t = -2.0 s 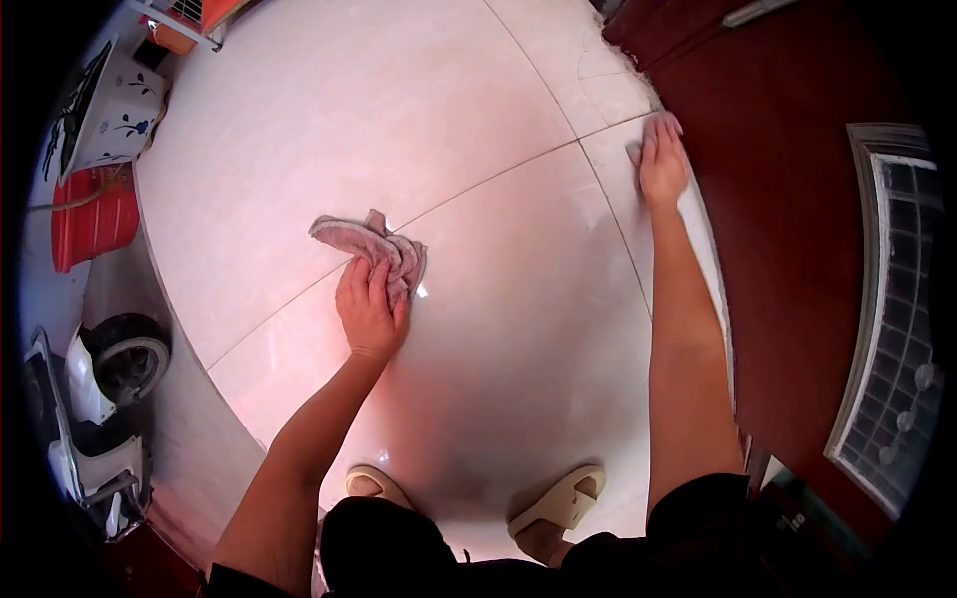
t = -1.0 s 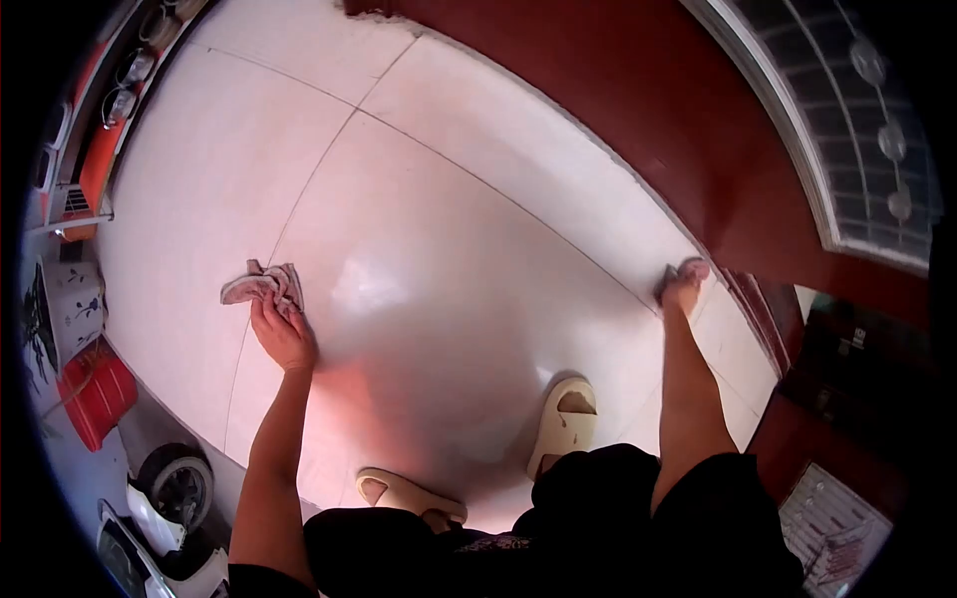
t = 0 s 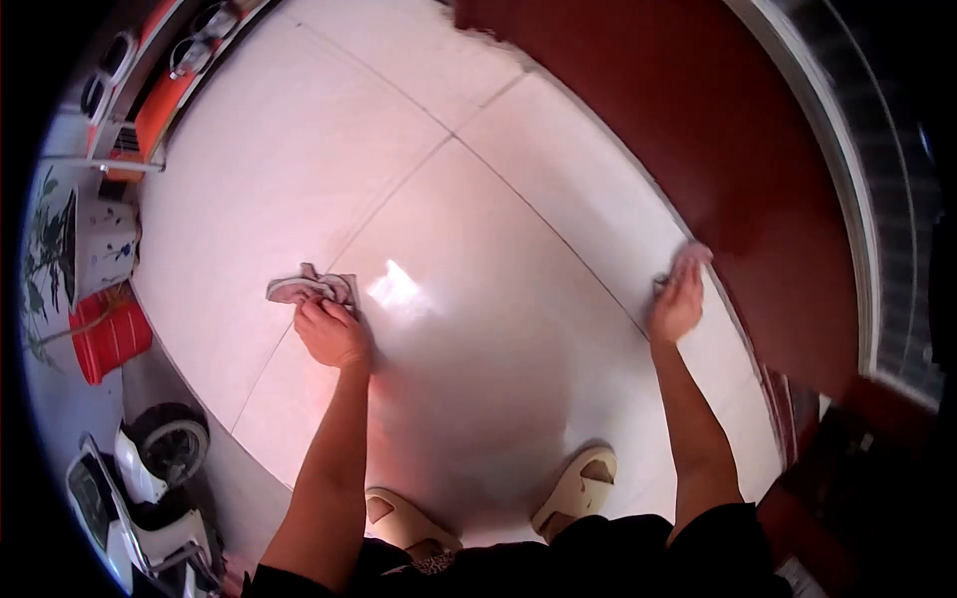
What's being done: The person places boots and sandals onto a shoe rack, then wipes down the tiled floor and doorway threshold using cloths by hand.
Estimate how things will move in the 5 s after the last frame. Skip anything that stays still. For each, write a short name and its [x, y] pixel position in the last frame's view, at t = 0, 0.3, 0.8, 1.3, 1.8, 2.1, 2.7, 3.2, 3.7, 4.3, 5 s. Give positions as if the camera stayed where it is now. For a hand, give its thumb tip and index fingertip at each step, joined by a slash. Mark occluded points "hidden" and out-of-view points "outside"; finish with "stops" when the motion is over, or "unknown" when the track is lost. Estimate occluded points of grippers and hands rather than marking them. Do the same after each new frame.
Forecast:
pinkish-brown cloth with grey trim: [316, 289] [311, 287] [307, 286] [308, 286] [306, 287] [308, 286] [308, 284] [306, 286] [310, 287] [344, 330] [374, 366]
pinkish-brown cloth: [686, 265] [529, 78] [484, 66] [434, 77] [439, 200] [440, 58] [417, 48] [503, 116] [458, 278] [469, 415] [483, 430]
left hand: [326, 301]/[317, 298] [327, 301]/[318, 298] [328, 302]/[316, 297] [326, 301]/[315, 294] [327, 300]/[315, 294] [326, 301]/[315, 296] [326, 300]/[316, 295] [328, 300]/[316, 294] [325, 300]/[316, 295] [375, 360]/[348, 337] [392, 399]/[380, 372]
right hand: [675, 278]/[690, 258] [525, 98]/[533, 71] [477, 75]/[481, 53] [446, 75]/[435, 59] [447, 186]/[428, 172] [438, 63]/[436, 44] [429, 48]/[414, 31] [522, 132]/[508, 103] [485, 285]/[456, 272] [483, 401]/[454, 394] [501, 443]/[482, 440]

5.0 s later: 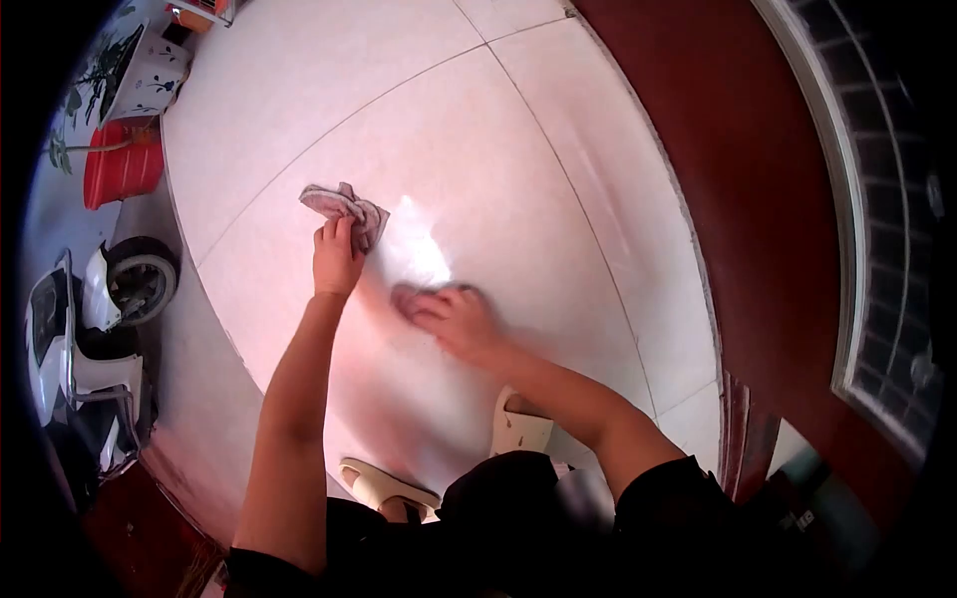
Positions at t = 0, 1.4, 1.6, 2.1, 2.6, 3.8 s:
pinkish-brown cloth with grey trim: [347, 211] [338, 291] [340, 295] [340, 299] [293, 344] [291, 392]
pinkish-brown cloth: [423, 302] [547, 43] [494, 69] [534, 301] [628, 283] [528, 326]
left hand: [351, 250]/[350, 217] [344, 314]/[341, 286] [344, 313]/[341, 284] [347, 315]/[341, 287] [292, 357]/[284, 334] [287, 408]/[286, 383]
right hand: [435, 323]/[418, 311] [534, 53]/[547, 31] [497, 92]/[491, 62] [549, 314]/[543, 275] [612, 301]/[621, 280] [541, 335]/[534, 303]

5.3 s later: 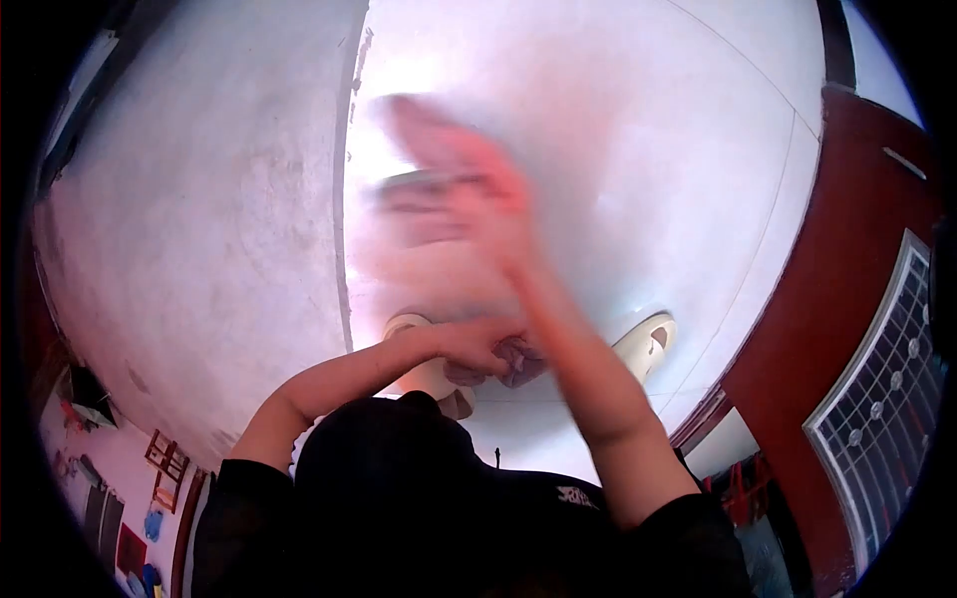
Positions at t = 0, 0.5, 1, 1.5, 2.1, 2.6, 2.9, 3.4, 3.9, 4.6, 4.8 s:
pinkish-brown cloth with grey trim: [511, 360] [511, 387] [505, 361] [476, 312] [453, 225] [452, 226] [451, 226] [454, 226] [434, 193] [437, 141] [445, 162]
pinkish-brown cloth: [426, 167] [571, 144] [644, 170] [315, 120] [748, 236] [270, 126] [737, 143] outside [656, 76] outside [454, 44]
left hand: [501, 373]/[524, 352] [502, 392]/[518, 381] [499, 368]/[518, 348] [479, 321]/[494, 293] [425, 239]/[434, 212] [450, 226]/[448, 207] [426, 237]/[432, 208] [423, 237]/[433, 206] [417, 218]/[417, 188] [420, 168]/[420, 133] [421, 170]/[421, 137]
right hand: [446, 196]/[440, 139] [563, 145]/[578, 130] [665, 179]/[670, 151] [332, 95]/[324, 72] [749, 227]/[753, 221] [283, 104]/[273, 86] [757, 140]/[750, 122] outside [675, 69]/[663, 38] outside [487, 46]/[474, 12]

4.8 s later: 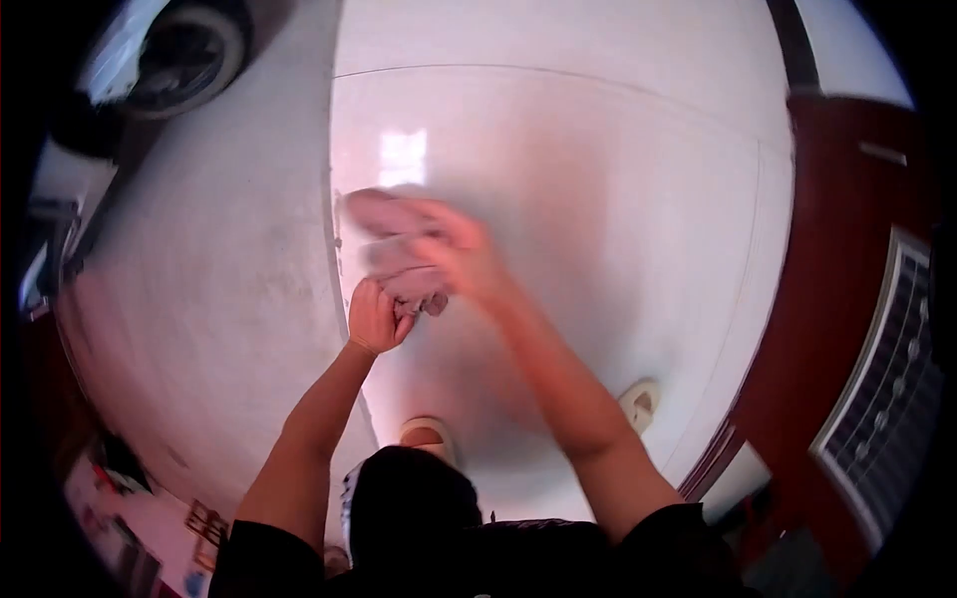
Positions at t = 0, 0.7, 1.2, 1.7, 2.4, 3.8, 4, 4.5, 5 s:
pinkish-brown cloth with grey trim: [423, 303] [418, 290] [490, 341] [614, 443] [606, 433] [603, 421] [602, 420] [591, 479] [380, 524]
pinkish-brown cloth: [396, 244] [617, 331] [678, 463] [670, 483] [690, 473] [739, 387] [695, 402] [665, 428] [397, 483]
left hand: [407, 310]/[400, 289] [407, 307]/[401, 282] [497, 342]/[499, 322] [603, 453]/[614, 442] [595, 446]/[606, 432] [591, 441]/[605, 429] [588, 440]/[604, 428] [585, 489]/[599, 466] [351, 545]/[364, 515]
right hand: [420, 242]/[407, 206] [601, 338]/[622, 326] [683, 466]/[692, 455] [674, 482]/[677, 481] [688, 472]/[694, 470] [739, 392]/[751, 382] [698, 411]/[707, 398] [653, 432]/[667, 424] [404, 486]/[390, 474]

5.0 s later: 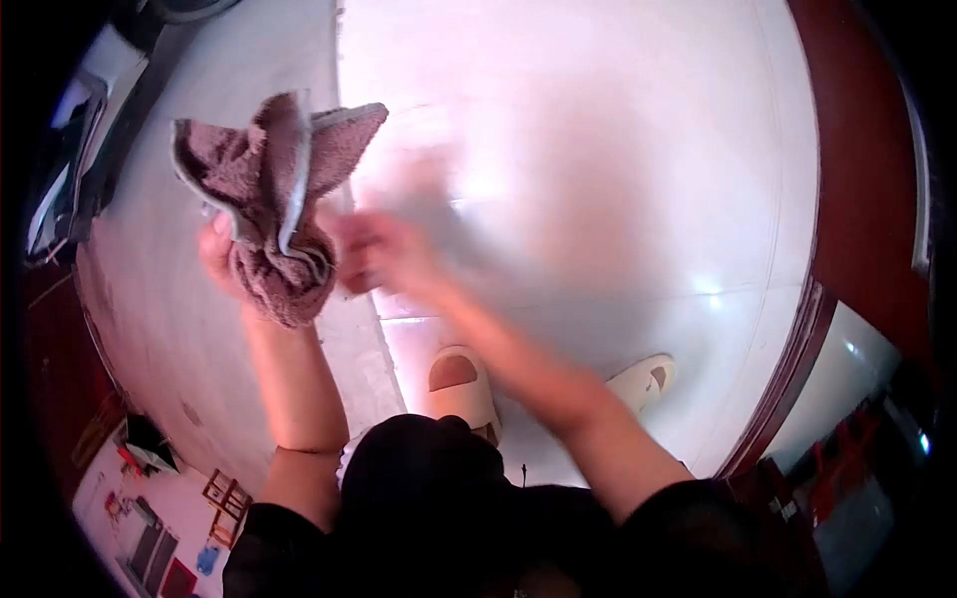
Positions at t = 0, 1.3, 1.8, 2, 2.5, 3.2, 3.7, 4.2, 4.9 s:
pinkish-brown cloth with grey trim: [277, 202] [375, 49] [475, 217] [500, 96] [392, 143] [389, 150] [402, 178] [393, 154] [558, 194]
pinkish-brown cloth: [356, 251] [626, 75] [536, 216] [561, 179] [676, 102] [708, 85] [331, 89] [579, 180] [760, 291]
left hand: [209, 227]/[253, 155] [384, 67]/[362, 44] [461, 254]/[472, 213] [474, 128]/[480, 87] [390, 177]/[378, 137] [395, 188]/[378, 150] [399, 188]/[381, 155] [396, 184]/[382, 148] [543, 234]/[549, 197]
right hand: [366, 256]/[347, 230] [605, 98]/[615, 64] [524, 258]/[503, 229] [560, 226]/[544, 192] [657, 90]/[675, 77] [699, 54]/[704, 51] [356, 93]/[346, 66] [572, 196]/[573, 172] [750, 299]/[772, 284]

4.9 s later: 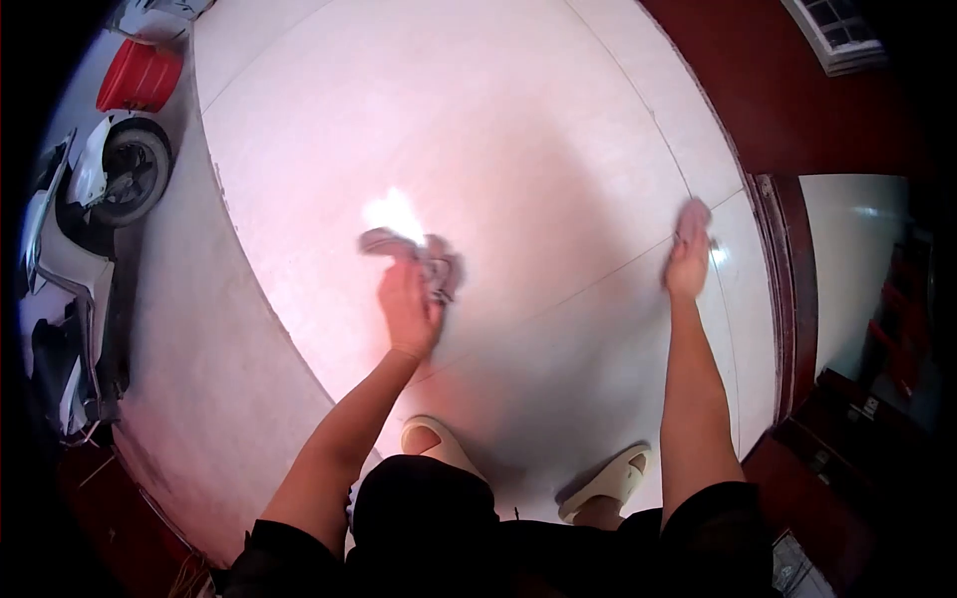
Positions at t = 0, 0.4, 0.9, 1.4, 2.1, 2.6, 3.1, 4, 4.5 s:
pinkish-brown cloth with grey trim: [420, 259] [472, 253] [475, 256] [471, 256] [582, 324] [583, 325] [604, 332] [725, 272] [735, 275]
pinkish-brown cloth: [691, 227] [658, 132] [653, 116] [746, 380] [753, 282] [773, 375] [777, 402] [756, 408] [797, 389]
left hand: [427, 299]/[412, 266] [469, 299]/[469, 261] [466, 299]/[470, 262] [466, 289]/[468, 255] [573, 359]/[582, 326] [572, 359]/[583, 323] [593, 357]/[605, 326] [725, 292]/[721, 264] [727, 298]/[734, 275]
right hand: [685, 242]/[698, 212] [649, 137]/[669, 121] [647, 130]/[651, 110] [742, 371]/[762, 368] [746, 294]/[758, 282] [769, 372]/[782, 369] [770, 408]/[781, 398] [745, 418]/[760, 412] [807, 394]/[811, 393]

